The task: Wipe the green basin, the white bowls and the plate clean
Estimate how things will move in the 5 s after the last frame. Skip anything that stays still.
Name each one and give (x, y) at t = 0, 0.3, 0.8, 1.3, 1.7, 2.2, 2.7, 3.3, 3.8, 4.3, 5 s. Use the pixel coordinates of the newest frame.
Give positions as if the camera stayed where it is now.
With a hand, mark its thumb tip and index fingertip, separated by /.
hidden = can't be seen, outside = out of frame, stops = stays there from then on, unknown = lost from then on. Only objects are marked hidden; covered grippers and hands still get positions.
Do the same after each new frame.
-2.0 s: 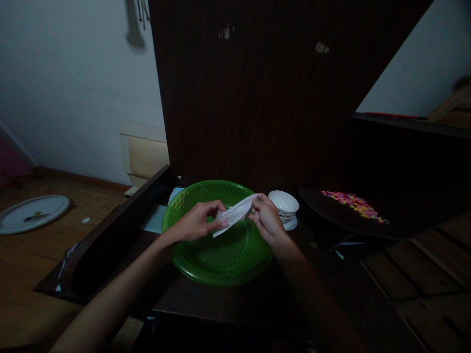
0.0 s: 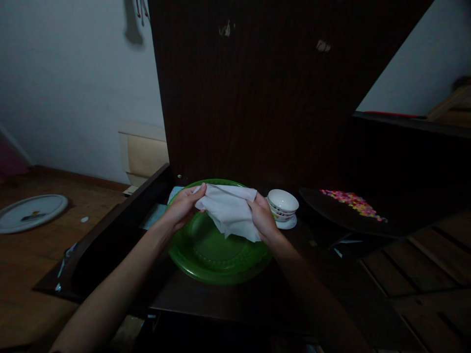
white wet wipe: (228, 210) (227, 210) (229, 210) (251, 215) (253, 216) (253, 212) (225, 204) (211, 206) (212, 200) (208, 203) (195, 225)
green plastic basin: (221, 233) (221, 233) (221, 233) (221, 233) (215, 231) (210, 224) (210, 226) stops
left hand: (211, 186)/(210, 198) (211, 184)/(207, 195) (205, 190)/(201, 199) (183, 204)/(176, 204) (179, 208)/(174, 205) (172, 206)/(163, 203) (170, 210)/(160, 208) (170, 211)/(161, 208) (172, 213)/(165, 204) (172, 218)/(160, 208) (166, 218)/(157, 208)
right hand: (243, 197)/(241, 192) (245, 193)/(241, 194) (251, 183)/(247, 198) (255, 185)/(258, 200) (258, 187)/(259, 200) (260, 185)/(259, 195) (239, 189)/(233, 192) (217, 191)/(209, 195) (202, 204)/(198, 192) (195, 210)/(196, 200) (184, 243)/(183, 228)

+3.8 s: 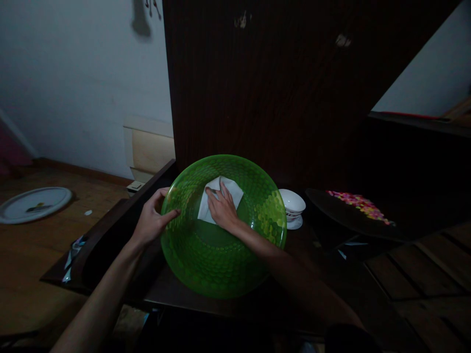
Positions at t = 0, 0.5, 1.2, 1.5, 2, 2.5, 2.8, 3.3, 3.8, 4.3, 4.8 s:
white wet wipe: (219, 198) (214, 200) (201, 222) (211, 230) (224, 218) (222, 204) (211, 201) (210, 221) (234, 208) (220, 191) (204, 197)
green plastic basin: (224, 227) (223, 226) (220, 225) (218, 226) (218, 224) (219, 222) (220, 222) (219, 221) (217, 219) (218, 214) (218, 214)
left hand: (182, 209)/(174, 201) (182, 214)/(169, 204) (175, 214)/(166, 204) (172, 216)/(162, 207) (175, 218)/(167, 196) (180, 219)/(170, 193) (179, 219)/(171, 193) (178, 215)/(173, 190) stops
right hand: (209, 201)/(205, 190) (202, 207)/(202, 197) (191, 239)/(189, 225) (205, 251)/(199, 234) (212, 231)/(213, 214) (208, 208)/(213, 194) (195, 208)/(201, 193) (201, 240)/(197, 221) (221, 216)/(225, 202) (205, 195)/(212, 183) (185, 211)/(192, 194)

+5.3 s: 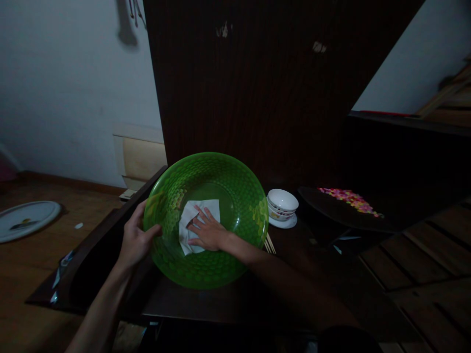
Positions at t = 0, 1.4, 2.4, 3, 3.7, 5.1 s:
white wet wipe: (198, 224) (221, 207) (199, 225) (229, 216) (220, 202) (186, 246)
green plastic basin: (206, 221) (205, 220) (211, 232) stops
left hand: (164, 222)/(156, 200) (167, 223)/(157, 201) (165, 231)/(157, 208) (162, 234)/(155, 213) (163, 233)/(158, 211) (162, 232)/(159, 211)
right hand: (186, 245)/(184, 226) (207, 209)/(215, 199) (190, 247)/(185, 227) (222, 230)/(221, 212) (209, 205)/(211, 194) (170, 264)/(164, 255)

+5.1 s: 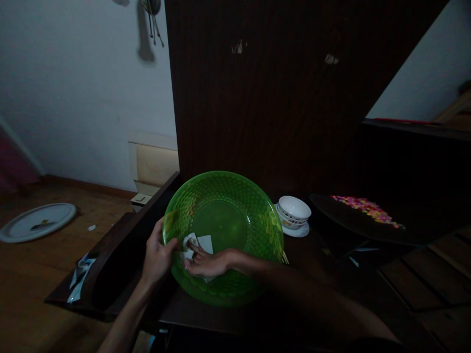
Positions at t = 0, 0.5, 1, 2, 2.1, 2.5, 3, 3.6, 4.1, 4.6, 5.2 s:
white wet wipe: (198, 252) (221, 270) (246, 264) (252, 233) (251, 231) (247, 224) (233, 211) (210, 214) (191, 235) (203, 254) (258, 244)
left hand: (178, 237)/(174, 216) (178, 240)/(173, 215) (179, 240)/(174, 216) (180, 235)/(179, 215) (180, 235)/(179, 215) (179, 235)/(180, 217) (180, 233)/(183, 216) (181, 232)/(182, 217) (182, 230)/(182, 217) (180, 227)/(180, 215) (181, 227)/(184, 211)
right hand: (183, 270)/(176, 260) (212, 290)/(207, 275) (239, 283)/(239, 275) (251, 248)/(246, 231) (250, 245)/(245, 229) (248, 238)/(241, 223) (236, 224)/(226, 215) (208, 225)/(204, 217) (182, 218)/(167, 224) (195, 257)/(182, 263) (245, 256)/(257, 260)

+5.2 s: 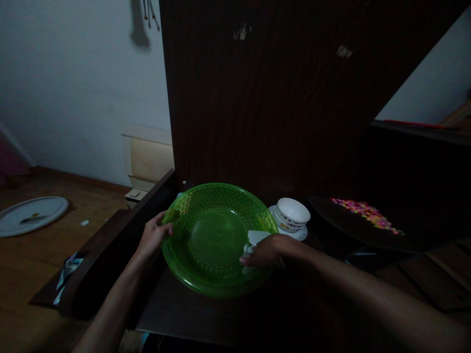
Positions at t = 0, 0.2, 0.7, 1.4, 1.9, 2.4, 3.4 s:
white wet wipe: (255, 248) (256, 237) (242, 210) (199, 207) (206, 210) (227, 211) (226, 216)
right hand: (240, 262)/(253, 265) (247, 249)/(250, 246) (240, 219)/(232, 215) (202, 220)/(196, 221) (212, 211)/(201, 211) (229, 212)/(221, 207) (228, 205)/(227, 205)

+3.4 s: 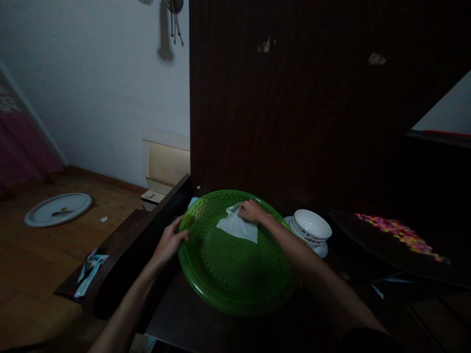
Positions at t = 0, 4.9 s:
white wet wipe: (238, 224) (207, 263)
left hand: (188, 237)/(194, 217) (189, 226)/(188, 218)
right hand: (241, 212)/(239, 212) (179, 252)/(167, 254)

